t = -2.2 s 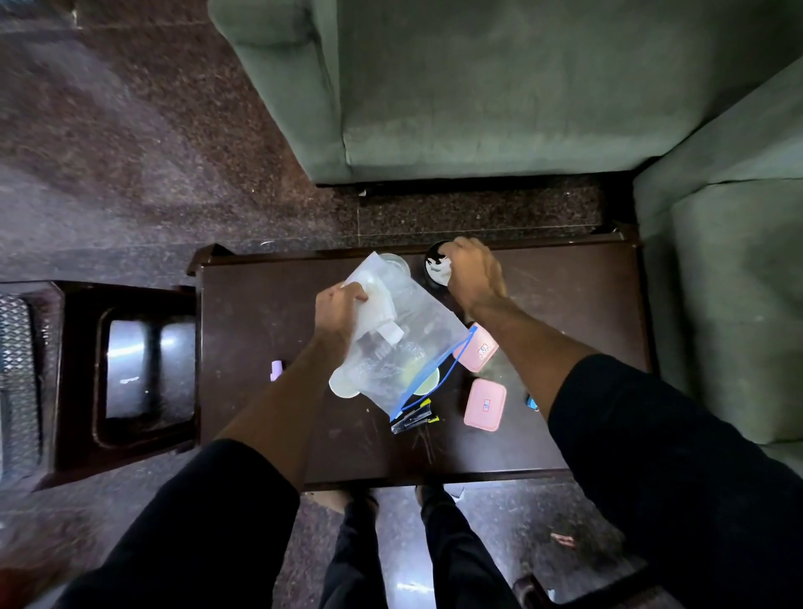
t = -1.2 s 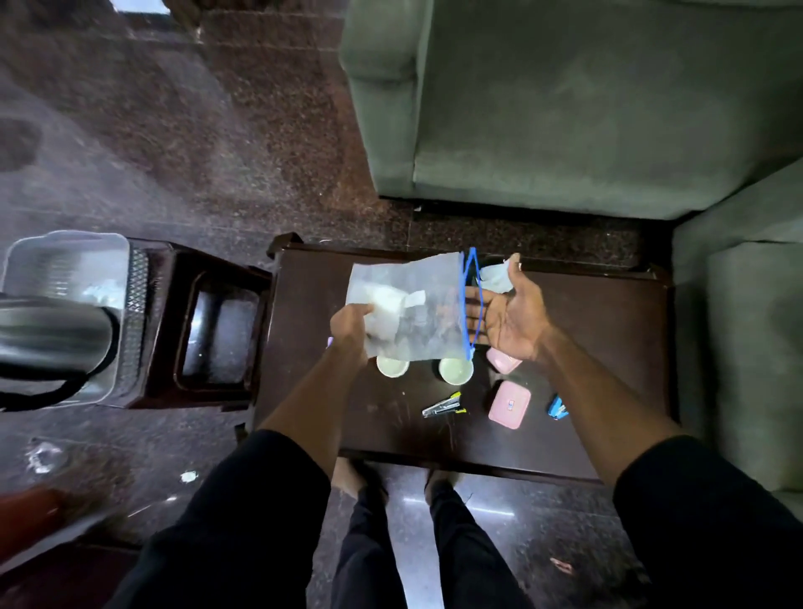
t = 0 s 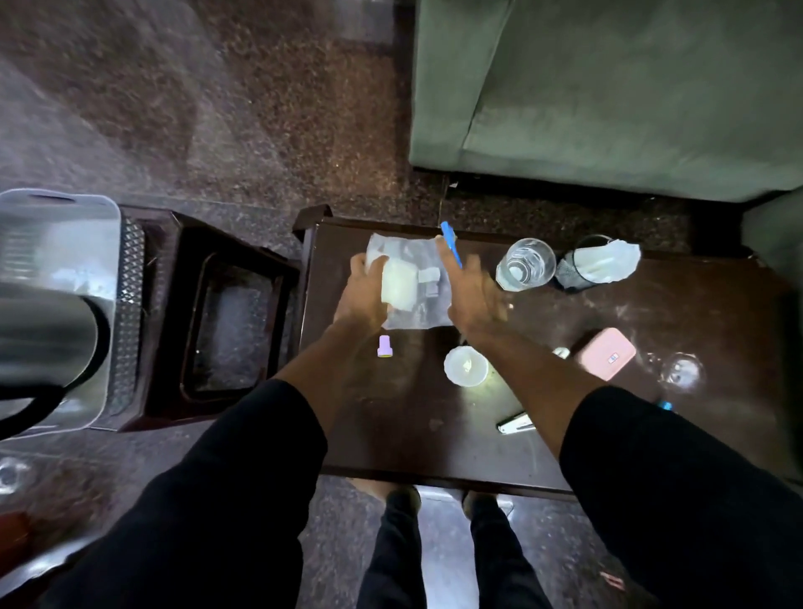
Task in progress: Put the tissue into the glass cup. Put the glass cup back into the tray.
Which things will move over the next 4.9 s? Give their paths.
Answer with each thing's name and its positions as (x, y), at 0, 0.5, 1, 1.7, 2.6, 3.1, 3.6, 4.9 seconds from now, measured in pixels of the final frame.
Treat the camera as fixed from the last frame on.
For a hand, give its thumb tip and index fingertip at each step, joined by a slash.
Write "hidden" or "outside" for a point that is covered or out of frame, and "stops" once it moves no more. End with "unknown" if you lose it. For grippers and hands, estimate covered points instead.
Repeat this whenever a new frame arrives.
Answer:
white mug: (465, 365) (465, 365) (465, 365) (474, 366) (422, 352) (111, 325) outside outside
white mug: (555, 375) (555, 375) (555, 375) (541, 374) (480, 361) (186, 331) outside outside
left hand: (384, 297)/(387, 259) (386, 322)/(383, 278) (469, 334)/(474, 323) (480, 388)/(470, 345) (449, 386)/(405, 326) (153, 368)/(93, 293) outside outside
right hand: (463, 299)/(446, 241) (446, 315)/(449, 306) (506, 335)/(496, 329) (528, 397)/(550, 357) (467, 384)/(485, 337) (176, 363)/(205, 296) outside (27, 243)/outside

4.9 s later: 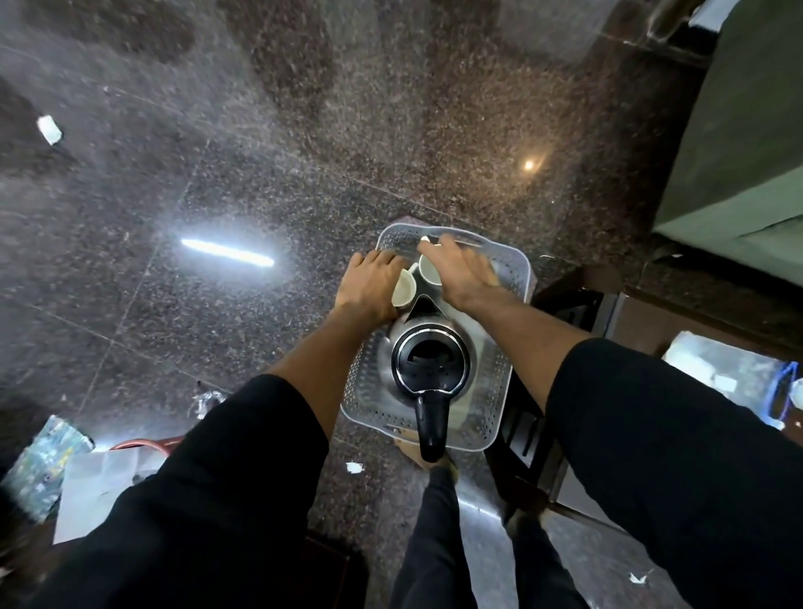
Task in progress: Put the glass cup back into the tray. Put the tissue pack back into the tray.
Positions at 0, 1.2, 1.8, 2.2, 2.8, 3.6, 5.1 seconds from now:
white mug: (401, 288) (406, 265) (408, 251) stops
white mug: (430, 267) (438, 272) (448, 262) stops
steel kettle with black handle: (430, 359) (430, 359) (430, 359) (430, 359) (429, 360) (412, 373) (401, 347)
left hand: (413, 304)/(406, 262) (399, 294)/(385, 243) (361, 317)/(374, 298) (360, 319)/(371, 294) (364, 318)/(376, 297) (347, 331)/(361, 317) (480, 279)/(478, 271)
right hand: (450, 278)/(425, 250) (431, 298)/(436, 232) (445, 315)/(440, 319) (441, 321)/(439, 329) (450, 369)/(467, 353) (444, 434)/(432, 336) (513, 455)/(538, 330)

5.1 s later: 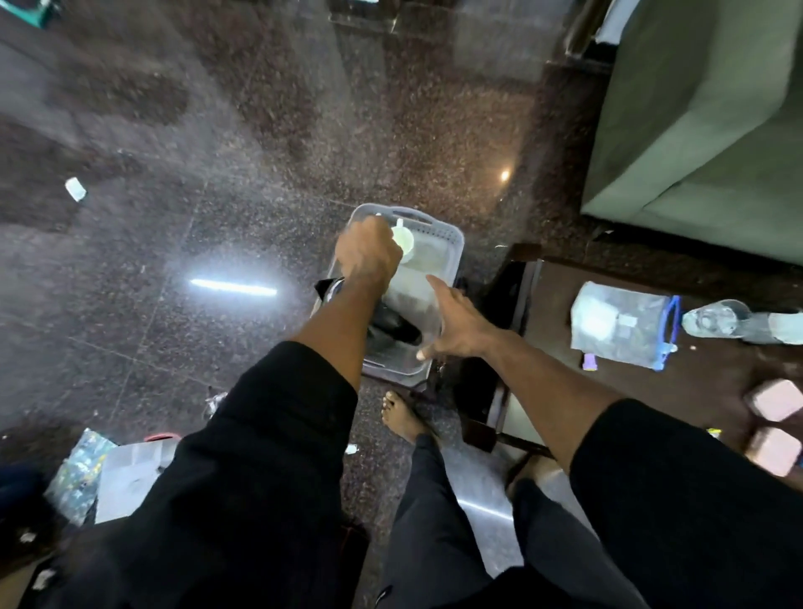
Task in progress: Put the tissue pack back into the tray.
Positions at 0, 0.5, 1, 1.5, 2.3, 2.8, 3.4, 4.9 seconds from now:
clear zip bag of tissues with blue seal: (624, 324) (624, 324) (624, 324) (619, 319) (594, 317) (617, 307) (584, 315) (430, 250)
left hand: (382, 239)/(385, 236) (630, 304)/(642, 307) (624, 332)/(627, 318) (635, 316)/(617, 312) (591, 321)/(573, 297) (585, 312)/(571, 315) (572, 303)/(547, 309) (423, 277)/(418, 263)
right hand: (419, 356)/(433, 273) (652, 358)/(658, 334) (672, 357)/(685, 353) (653, 360)/(666, 349) (611, 325)/(619, 318) (632, 317)/(626, 309) (595, 323)/(589, 313) (433, 286)/(436, 272)

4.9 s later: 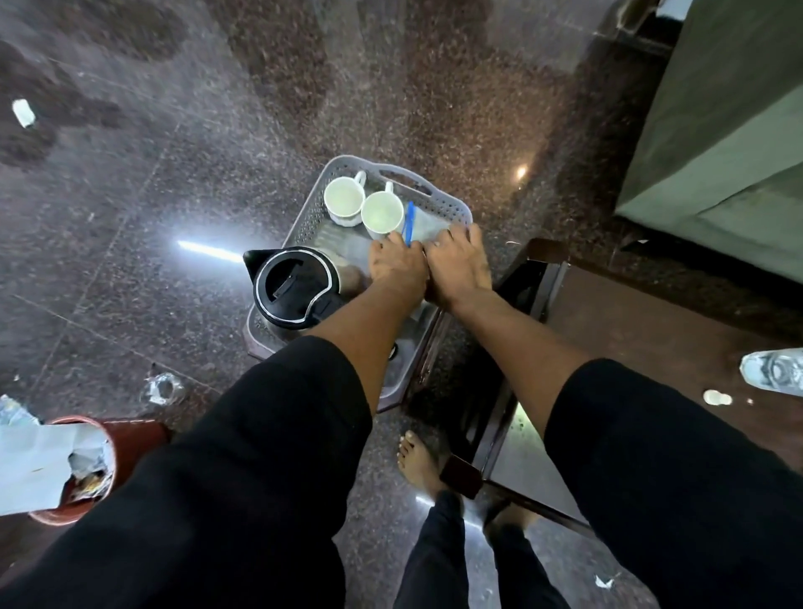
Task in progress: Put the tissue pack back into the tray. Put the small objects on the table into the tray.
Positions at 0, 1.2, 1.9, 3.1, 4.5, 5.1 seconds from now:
clear zip bag of tissues with blue seal: (427, 230) (415, 278) stops
pink box: outside outside outside outside (463, 272) (406, 257)
pink box: outside outside hidden outside (525, 287) (437, 219)
left hand: (412, 265)/(408, 245) (663, 367)/(636, 359) outside outside (481, 324)/(423, 280) (382, 238)/(395, 220)
right hand: (425, 279)/(431, 261) (657, 368)/(666, 335) outside outside (526, 337)/(540, 262) (433, 251)/(451, 203)

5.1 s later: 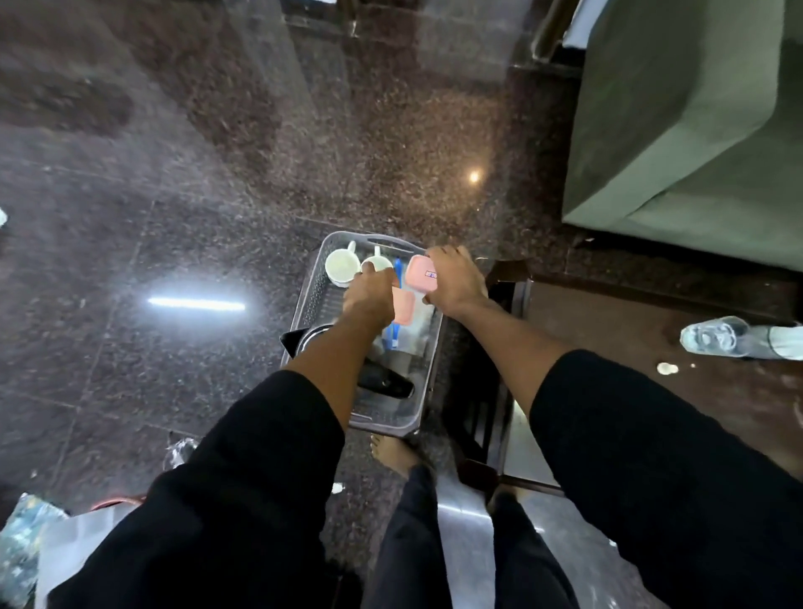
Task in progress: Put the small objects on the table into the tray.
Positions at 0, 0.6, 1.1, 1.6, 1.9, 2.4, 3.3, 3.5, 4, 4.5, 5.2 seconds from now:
pink box: (401, 305) (416, 318) (422, 314) (426, 314) (415, 311) stops
yellow and black stapler: (718, 460) (718, 460) (718, 460) (718, 460) (718, 460) hidden hidden hidden (741, 475) (726, 461) (728, 502)
blue stapler: outside outside outside outside outside outside outside outside (790, 476) (749, 471) (747, 513)
left hand: (382, 298)/(389, 280) (397, 300)/(399, 280) (410, 300)/(411, 276) (411, 303)/(412, 279) (478, 321)/(476, 305) (759, 412)/(770, 424) outside outside (736, 486)/(732, 443) (728, 470)/(708, 454) (729, 506)/(689, 491)
right hand: (424, 301)/(432, 260) (428, 294)/(424, 277) (423, 298)/(428, 290) (441, 316)/(432, 296) (504, 333)/(493, 315) (774, 428)/(767, 413) outside outside (801, 491)/(801, 473) (752, 481)/(761, 467) (737, 525)/(748, 505)

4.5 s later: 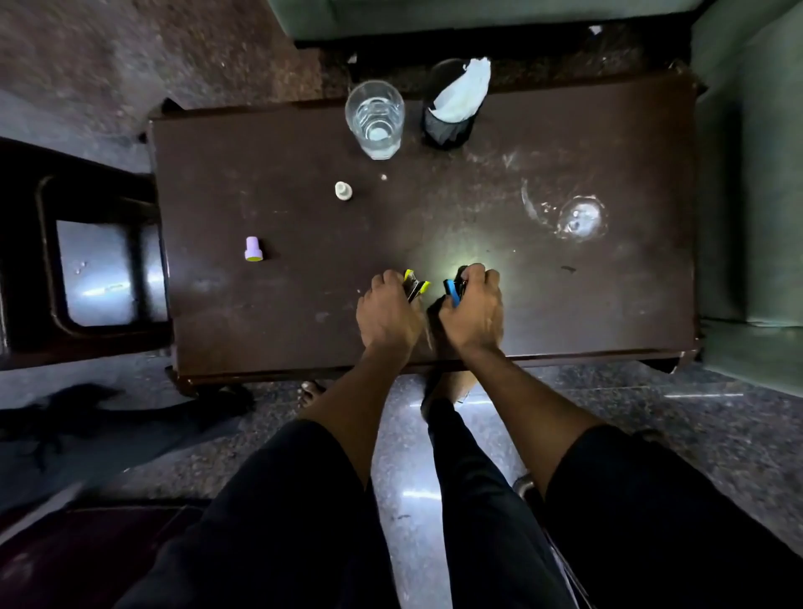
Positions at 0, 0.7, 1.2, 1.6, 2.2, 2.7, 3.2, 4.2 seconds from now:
yellow and black stapler: (413, 286) (212, 329) outside outside outside outside outside outside
blue stapler: (453, 290) (280, 337) outside outside outside outside outside outside
left hand: (421, 297)/(400, 285) (223, 344)/(180, 339) outside outside outside outside outside outside
right hand: (452, 302)/(463, 281) (266, 365)/(278, 335) outside outside outside outside outside outside

